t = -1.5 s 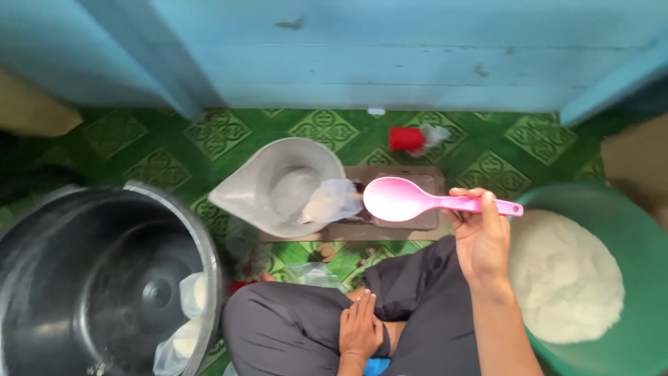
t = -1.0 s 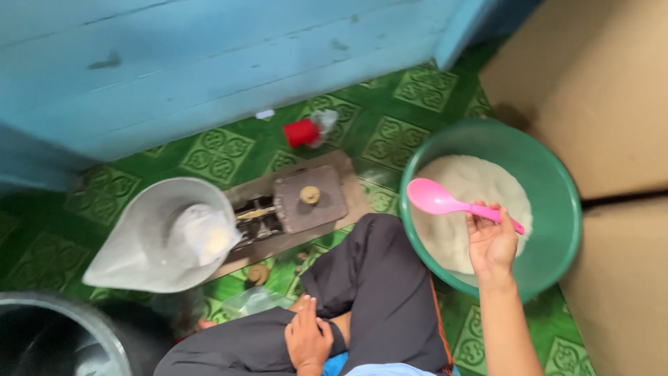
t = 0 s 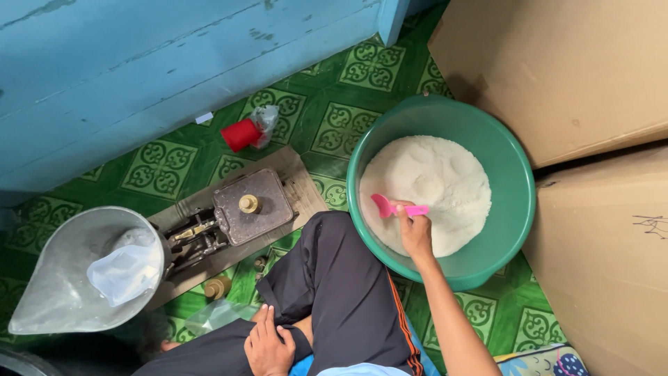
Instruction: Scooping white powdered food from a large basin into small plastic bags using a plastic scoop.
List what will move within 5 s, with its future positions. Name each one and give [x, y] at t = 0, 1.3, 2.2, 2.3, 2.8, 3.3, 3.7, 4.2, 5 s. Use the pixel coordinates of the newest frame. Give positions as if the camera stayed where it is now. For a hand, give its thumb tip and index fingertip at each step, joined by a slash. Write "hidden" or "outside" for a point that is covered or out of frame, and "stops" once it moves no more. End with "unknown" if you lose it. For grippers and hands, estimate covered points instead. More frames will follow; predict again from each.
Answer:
pink plastic scoop: [397, 209] [356, 199] [131, 259] [117, 265] [88, 298] [174, 234] [347, 181] [406, 212] [416, 203]
left hand: [279, 329]/[268, 307] [280, 331]/[266, 310] [279, 340]/[262, 320] [281, 339]/[262, 320] [282, 338]/[263, 319] [281, 336]/[263, 317] [278, 336]/[264, 316] [277, 333]/[265, 312] [282, 330]/[271, 309]
right hand: [398, 209]/[392, 205] [402, 187]/[386, 190] [151, 236]/[144, 242] [134, 247]/[127, 252] [97, 303]/[94, 303] [207, 211]/[195, 213] [390, 173]/[378, 174] [418, 216]/[412, 210] [431, 200]/[422, 196]

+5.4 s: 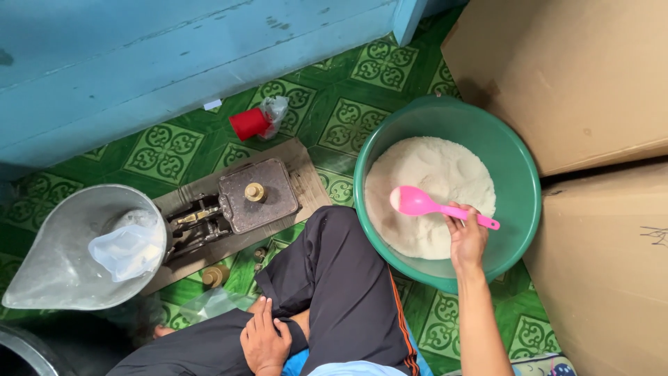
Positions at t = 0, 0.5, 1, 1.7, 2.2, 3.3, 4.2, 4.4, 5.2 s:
pink plastic scoop: [439, 208] [424, 190] [279, 195] [123, 237] [97, 260] [422, 178] [397, 196] [404, 198] [421, 185]
right hand: [472, 211]/[462, 206] [467, 188]/[454, 188] [323, 171]/[306, 174] [139, 218]/[132, 224] [110, 268]/[102, 268] [460, 179]/[451, 177] [396, 197]/[390, 192] [408, 198]/[402, 191] [463, 185]/[450, 186]

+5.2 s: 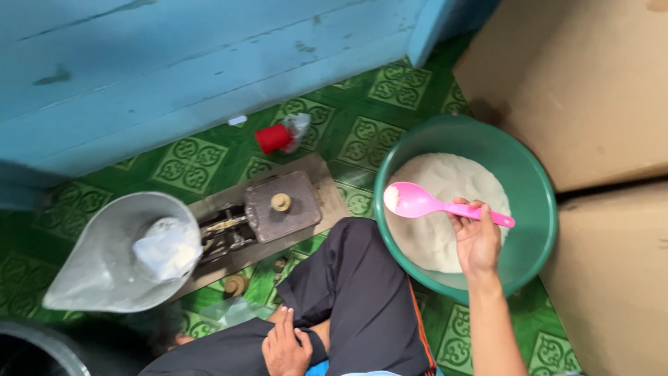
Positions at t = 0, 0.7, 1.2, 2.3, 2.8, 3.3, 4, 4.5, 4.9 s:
pink plastic scoop: [443, 206] [278, 215] [175, 243] [309, 193] [443, 216] [430, 223] [426, 214] [457, 217] [470, 203]
left hand: [296, 330]/[287, 310] [297, 335]/[283, 315] [294, 338]/[278, 318] [287, 337]/[275, 316] [292, 328]/[283, 306] [300, 325]/[292, 304] stops
right hand: [486, 207]/[472, 207] [302, 219]/[308, 200] [188, 251]/[185, 235] [331, 202]/[339, 189] [443, 222]/[447, 213] [434, 229]/[432, 222] [427, 217]/[426, 211] [475, 221]/[475, 214] [498, 210]/[499, 202]

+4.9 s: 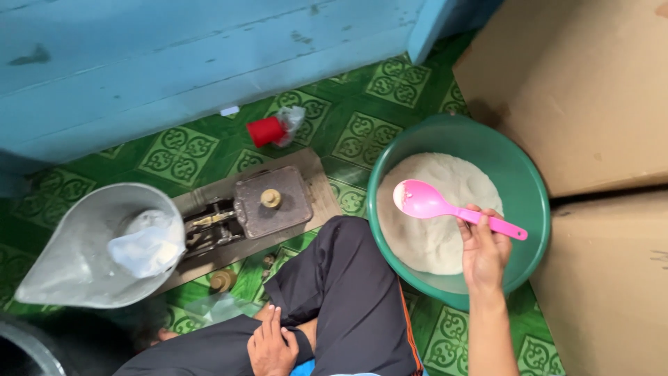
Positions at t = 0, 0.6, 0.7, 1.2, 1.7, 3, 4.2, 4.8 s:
pink plastic scoop: [454, 211] [319, 213] [288, 219] [154, 244] [123, 277] [426, 223] [453, 219] [379, 204]
left hand: [283, 330]/[274, 308] [283, 337]/[272, 316] [283, 339]/[270, 317] [276, 343]/[261, 322] [275, 343]/[260, 322] [287, 333]/[279, 311] [289, 331]/[282, 309] [293, 333]/[281, 312]
right hand: [482, 219]/[484, 211] [352, 209]/[351, 195] [319, 214]/[319, 200] [171, 245]/[171, 232] [141, 291]/[116, 287] [430, 227]/[430, 218] [479, 225]/[480, 218] [414, 205]/[412, 192]

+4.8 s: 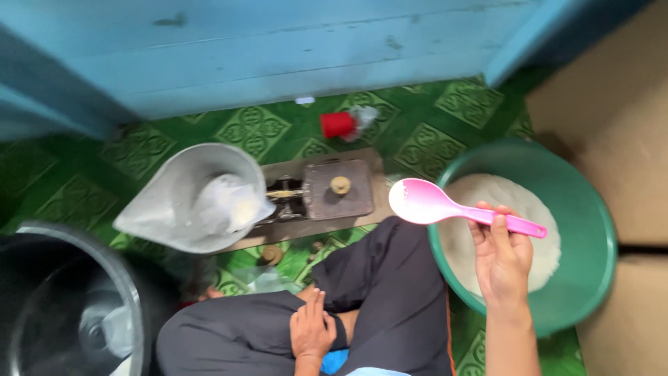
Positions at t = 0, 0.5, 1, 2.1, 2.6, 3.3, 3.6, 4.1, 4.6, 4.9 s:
pink plastic scoop: [460, 211] [335, 189] [260, 204] [435, 184] [506, 231] [478, 236] [491, 238] [527, 245] [415, 202] [320, 194]
right hand: [500, 221]/[499, 207] [370, 191]/[371, 177] [273, 210]/[271, 202] [476, 197]/[471, 184] [530, 241]/[527, 232] [481, 239]/[477, 233] [500, 239]/[493, 234] [562, 259]/[556, 251] [467, 206]/[454, 195] [362, 189]/[352, 182]

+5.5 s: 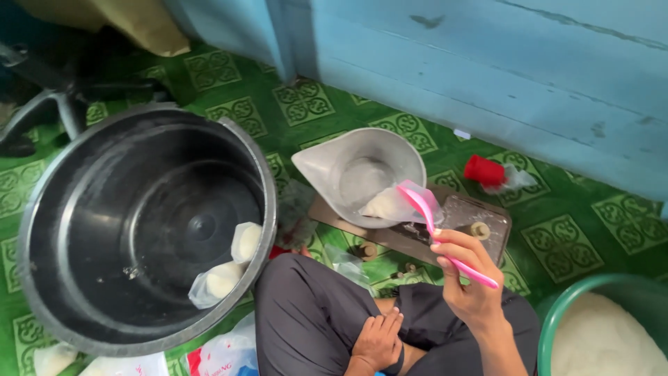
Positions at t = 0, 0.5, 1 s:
pink plastic scoop: [436, 234] [513, 236] [640, 310]
left hand: [396, 336]/[399, 312] [394, 335]/[396, 311] [399, 322]/[403, 301]
right hand: [439, 257]/[436, 249] [559, 262]/[559, 249] outside

